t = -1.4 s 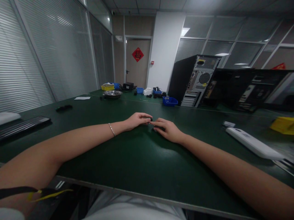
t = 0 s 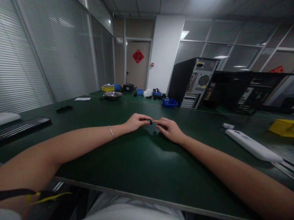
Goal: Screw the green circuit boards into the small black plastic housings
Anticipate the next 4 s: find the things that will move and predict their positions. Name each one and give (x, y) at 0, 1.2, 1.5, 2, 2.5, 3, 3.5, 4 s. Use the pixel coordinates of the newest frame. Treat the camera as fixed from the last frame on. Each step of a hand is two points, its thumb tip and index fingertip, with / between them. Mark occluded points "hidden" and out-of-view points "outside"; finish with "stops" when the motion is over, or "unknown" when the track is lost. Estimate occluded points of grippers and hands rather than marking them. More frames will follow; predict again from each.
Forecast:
small black housing with green circuit board: (150, 122) (148, 126) (147, 127) (150, 126) (150, 126) (151, 124) stops
left hand: (150, 124)/(153, 120) (156, 133)/(156, 129) (154, 136)/(154, 129) (152, 133)/(155, 124) (152, 135)/(155, 125) (153, 132)/(155, 123) (154, 132)/(156, 122) (154, 130)/(154, 120)

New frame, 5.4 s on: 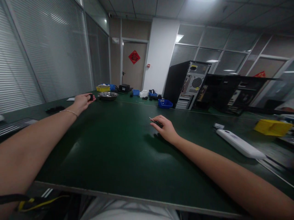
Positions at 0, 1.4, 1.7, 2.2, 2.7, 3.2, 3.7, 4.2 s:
small screwdriver with dark handle: (156, 123) (154, 126) (154, 125) (153, 126) (154, 125) (153, 127) (153, 128) (154, 124)
small black housing with green circuit board: (91, 97) (143, 123) (143, 123) (144, 123) (144, 122) (142, 121) (141, 121) (144, 121)
left hand: (95, 92)/(97, 93) (145, 127)/(146, 123) (145, 126)/(147, 121) (145, 126)/(147, 122) (145, 124)/(146, 120) (142, 122)/(142, 117) (142, 121)/(140, 117) (144, 121)/(147, 119)
right hand: (152, 124)/(151, 121) (151, 128)/(149, 125) (150, 129)/(148, 124) (150, 129)/(147, 124) (150, 129)/(147, 124) (149, 131)/(146, 125) (149, 131)/(146, 127) (150, 128)/(148, 123)

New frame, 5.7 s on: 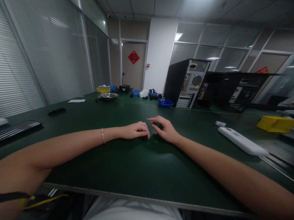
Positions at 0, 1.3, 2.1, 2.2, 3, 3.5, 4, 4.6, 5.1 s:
small screwdriver with dark handle: (156, 123) (155, 130) (154, 124) (155, 125) (153, 125) (154, 124) (157, 121) (154, 124) (154, 126)
small black housing with green circuit board: hidden (144, 127) (146, 127) (146, 127) (146, 122) (105, 98) (129, 108) (144, 124) (144, 123)
left hand: (149, 135)/(149, 139) (146, 133)/(148, 125) (149, 134)/(150, 125) (149, 134)/(150, 125) (150, 126)/(149, 124) (110, 95)/(110, 95) (132, 108)/(133, 107) (145, 126)/(147, 123) (145, 125)/(146, 123)
right hand: (152, 126)/(149, 121) (152, 135)/(151, 133) (148, 127)/(149, 125) (148, 127)/(148, 125) (147, 127)/(147, 124) (148, 125)/(148, 123) (152, 123)/(152, 119) (150, 126)/(149, 122) (150, 128)/(148, 124)

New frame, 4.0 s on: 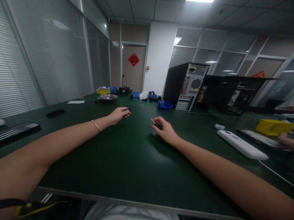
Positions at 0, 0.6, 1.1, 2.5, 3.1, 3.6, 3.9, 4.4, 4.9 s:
small screwdriver with dark handle: (157, 124) (154, 127) (154, 129) stops
small black housing with green circuit board: (129, 110) (144, 126) (144, 126) (144, 128) stops
left hand: (132, 111)/(133, 110) (145, 129)/(147, 126) (144, 128)/(146, 126) (146, 130)/(148, 129) stops
right hand: (152, 126)/(152, 121) (150, 129)/(149, 125) (150, 131)/(148, 127) (150, 133)/(148, 129) stops

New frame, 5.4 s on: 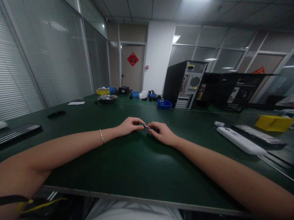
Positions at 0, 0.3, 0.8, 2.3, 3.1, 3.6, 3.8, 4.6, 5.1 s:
small black housing with green circuit board: (144, 126) (144, 126) (144, 127) (143, 126) (144, 125) (142, 121) (141, 121) (144, 123) (144, 125)
left hand: (144, 128)/(146, 126) (144, 128)/(146, 126) (145, 128)/(146, 126) (144, 128)/(146, 125) (144, 128)/(146, 124) (144, 126)/(144, 119) (144, 124)/(145, 119) (144, 125)/(147, 122) (144, 126)/(147, 124)

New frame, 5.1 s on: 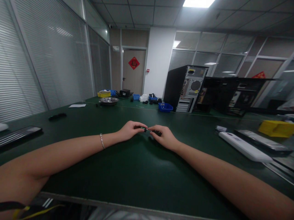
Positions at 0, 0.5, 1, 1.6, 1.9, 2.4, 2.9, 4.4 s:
small black housing with green circuit board: (145, 130) (145, 129) (143, 129) (145, 141) (141, 136) (144, 137) (144, 136) (145, 133)
left hand: (145, 131)/(149, 128) (146, 130)/(149, 128) (145, 127)/(148, 129) (149, 136)/(152, 138) (147, 144)/(147, 138) (144, 144)/(149, 136) (144, 143)/(149, 134) (147, 139)/(150, 131)
right hand: (150, 134)/(148, 131) (150, 133)/(148, 131) (150, 132)/(148, 129) (150, 132)/(148, 130) (151, 137)/(149, 133) (151, 141)/(149, 137) (149, 137)/(148, 134) (148, 137)/(145, 129)

